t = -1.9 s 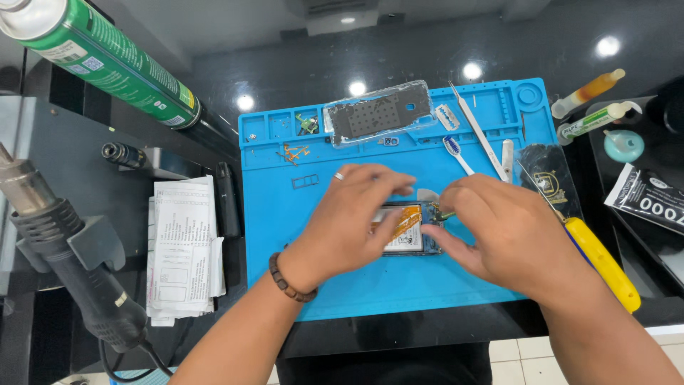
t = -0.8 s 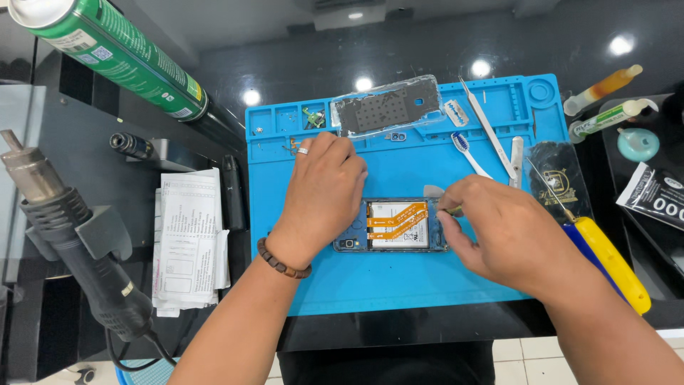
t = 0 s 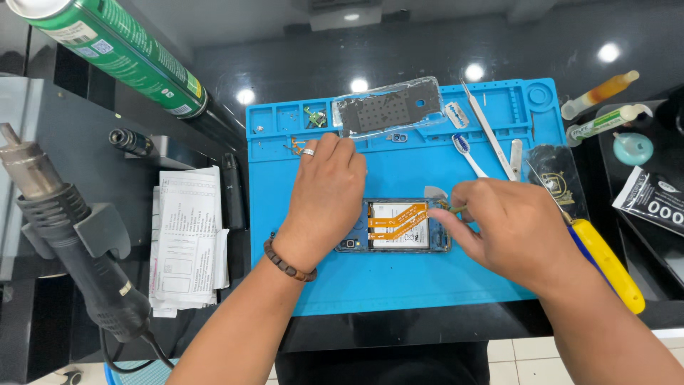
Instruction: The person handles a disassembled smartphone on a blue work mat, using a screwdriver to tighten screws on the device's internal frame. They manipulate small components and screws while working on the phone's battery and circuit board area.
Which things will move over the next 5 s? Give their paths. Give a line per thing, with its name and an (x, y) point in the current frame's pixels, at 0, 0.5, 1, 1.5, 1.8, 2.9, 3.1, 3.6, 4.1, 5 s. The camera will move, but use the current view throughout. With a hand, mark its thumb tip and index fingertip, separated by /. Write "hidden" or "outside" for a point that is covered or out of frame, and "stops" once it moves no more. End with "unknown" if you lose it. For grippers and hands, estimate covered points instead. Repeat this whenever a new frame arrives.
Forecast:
green precision screwdriver: (456, 209) (458, 210) (457, 210) (453, 208) (450, 210) (459, 207) (457, 207) (497, 199) (484, 209) (461, 215)
left hand: (340, 168)/(350, 182) (387, 182)/(382, 189) (393, 189)/(400, 181) (391, 196)/(409, 184) (396, 197)/(408, 185) (394, 200)/(410, 187) (394, 201)/(411, 185) (412, 201)/(408, 180) (413, 200)/(409, 181) (426, 240)/(447, 196)
right hand: (434, 220)/(461, 201) (447, 218)/(456, 204) (430, 221)/(460, 199) (442, 215)/(454, 207) (443, 218)/(451, 203) (437, 212)/(459, 198) (444, 217)/(452, 201) (470, 211)/(529, 199) (455, 222)/(506, 216) (446, 227)/(449, 213)

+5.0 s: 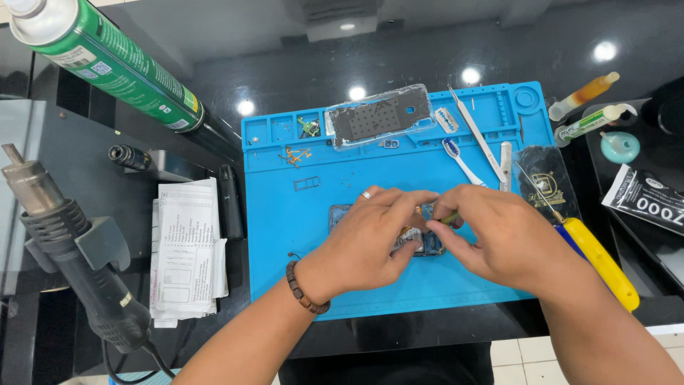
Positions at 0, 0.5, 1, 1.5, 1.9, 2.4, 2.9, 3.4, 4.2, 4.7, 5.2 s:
green precision screwdriver: (451, 218) (448, 226) (444, 227) (440, 227) (440, 227) (440, 225) hidden hidden (441, 221) (479, 213) (472, 215)
left hand: (418, 244)/(436, 200) (417, 244)/(434, 201) (333, 174)/(348, 162) (352, 173)/(347, 177) (353, 169)/(347, 178) (376, 188)/(373, 190) (377, 199)/(392, 173) (386, 203)/(400, 179) (399, 205)/(395, 182) stops
right hand: (438, 231)/(439, 217) (432, 234)/(443, 227) (424, 233)/(445, 227) (431, 242)/(431, 224) (430, 233)/(442, 226) (422, 241)/(437, 221) (422, 231)/(443, 227) (435, 235)/(436, 227) (421, 233)/(437, 214) (458, 228)/(508, 212) (452, 229)/(501, 219)

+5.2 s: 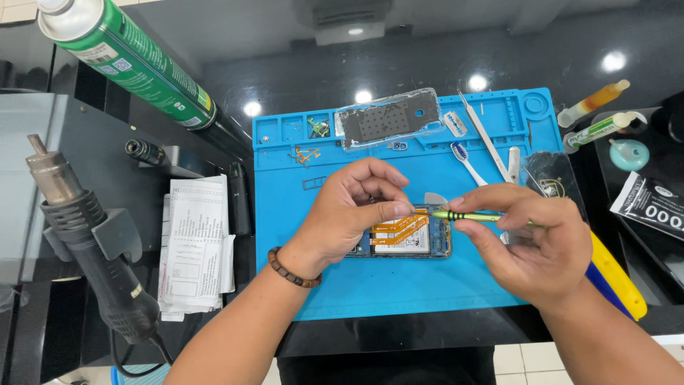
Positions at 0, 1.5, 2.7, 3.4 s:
green precision screwdriver: (481, 217) (466, 222) (501, 195) (478, 201)
left hand: (407, 206)/(402, 186) (408, 203)/(387, 189) (388, 186)/(390, 177) (387, 187)/(385, 183)
right hand: (461, 231)/(510, 222) (442, 232)/(487, 237) (470, 204)/(494, 185) (461, 215)/(469, 199)

